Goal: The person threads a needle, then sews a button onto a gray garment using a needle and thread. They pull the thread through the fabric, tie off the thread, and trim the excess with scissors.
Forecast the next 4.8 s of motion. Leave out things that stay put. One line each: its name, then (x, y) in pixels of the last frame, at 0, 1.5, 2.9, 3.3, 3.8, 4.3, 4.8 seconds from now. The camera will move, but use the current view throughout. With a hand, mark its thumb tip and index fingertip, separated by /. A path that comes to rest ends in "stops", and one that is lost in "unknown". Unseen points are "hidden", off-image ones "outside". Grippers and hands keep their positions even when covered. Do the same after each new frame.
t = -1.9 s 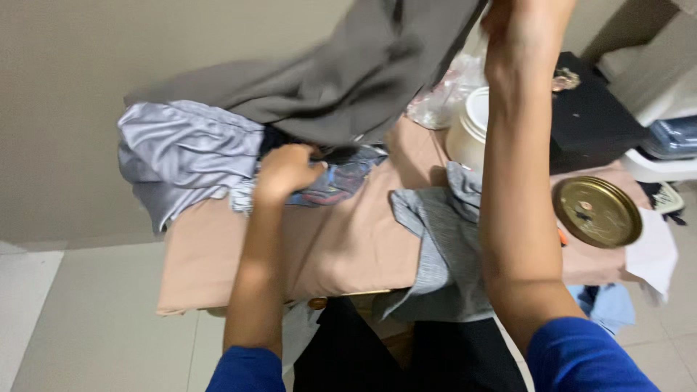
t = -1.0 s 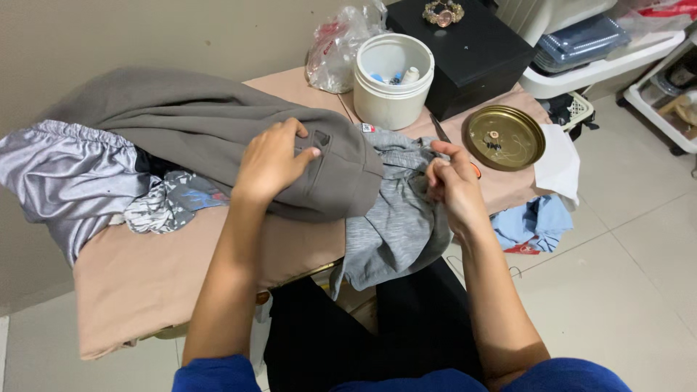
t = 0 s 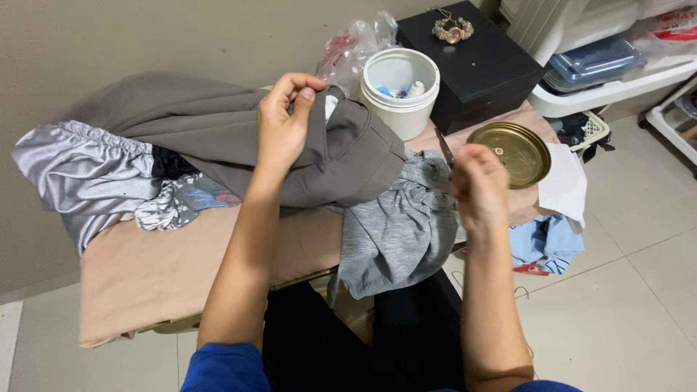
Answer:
gray trousers: (256, 136) (251, 140) (250, 128) (243, 157) (250, 159) (246, 147) (243, 147)
left hand: (309, 87)/(317, 87) (301, 156)/(313, 157) (283, 191)/(289, 190) (274, 137)/(260, 113) (267, 149)/(265, 145) (286, 174)/(276, 158) (271, 188)/(274, 188)
right hand: (462, 152)/(464, 154) (394, 164)/(399, 160) (372, 168)/(369, 164) (377, 146)/(380, 144) (326, 152)/(335, 142) (306, 199)/(307, 163) (338, 129)/(340, 117)

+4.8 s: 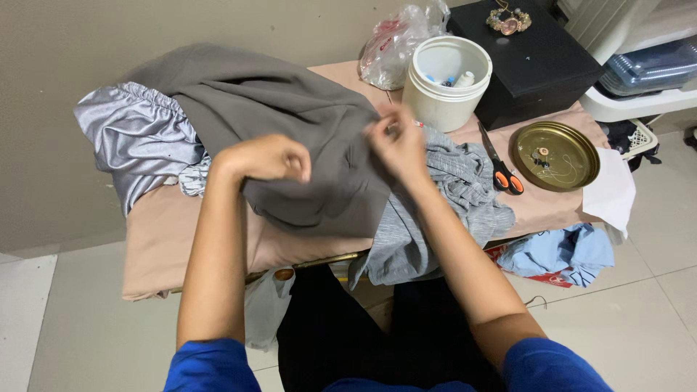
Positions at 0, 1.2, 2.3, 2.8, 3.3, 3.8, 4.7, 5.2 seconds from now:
gray trousers: (283, 131) (276, 148) (294, 148) (301, 137) (287, 131) (309, 133) (300, 110) (298, 111)
left hand: (307, 173)/(309, 174) (312, 150)/(292, 150) (333, 108)/(328, 79) (336, 220)/(342, 173) (344, 115)/(342, 111) (338, 71)/(343, 68) (414, 139)/(410, 137) (389, 112)/(387, 94)
right hand: (378, 120)/(380, 109) (314, 122)/(329, 107) (386, 75)/(384, 82) (387, 73)/(385, 71) (355, 180)/(363, 178) (395, 152)/(398, 155) (482, 146)/(460, 138) (483, 145)/(504, 136)

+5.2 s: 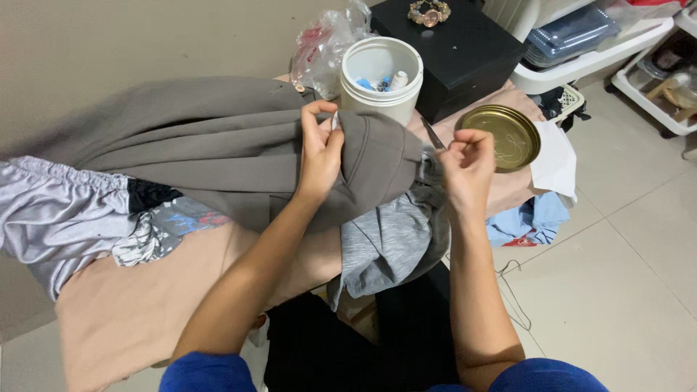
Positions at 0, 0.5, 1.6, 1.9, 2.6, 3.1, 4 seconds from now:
gray trousers: (240, 147) (250, 138) (226, 144) (216, 145) stops
small beige button: (493, 137) (493, 137) (395, 140) (365, 142) (360, 145) (362, 141) (344, 130)
left hand: (339, 128)/(332, 110) (374, 125)/(378, 101) (345, 140)/(359, 135) (357, 146)/(359, 144) (347, 148)/(343, 146) (348, 142)/(345, 143) (331, 126)/(329, 128)
right hand: (441, 145)/(458, 132) (516, 133)/(520, 130) (444, 126)/(447, 123) (373, 140)/(371, 137) (360, 150)/(364, 145) (411, 128)/(422, 126) (419, 134)/(435, 102)

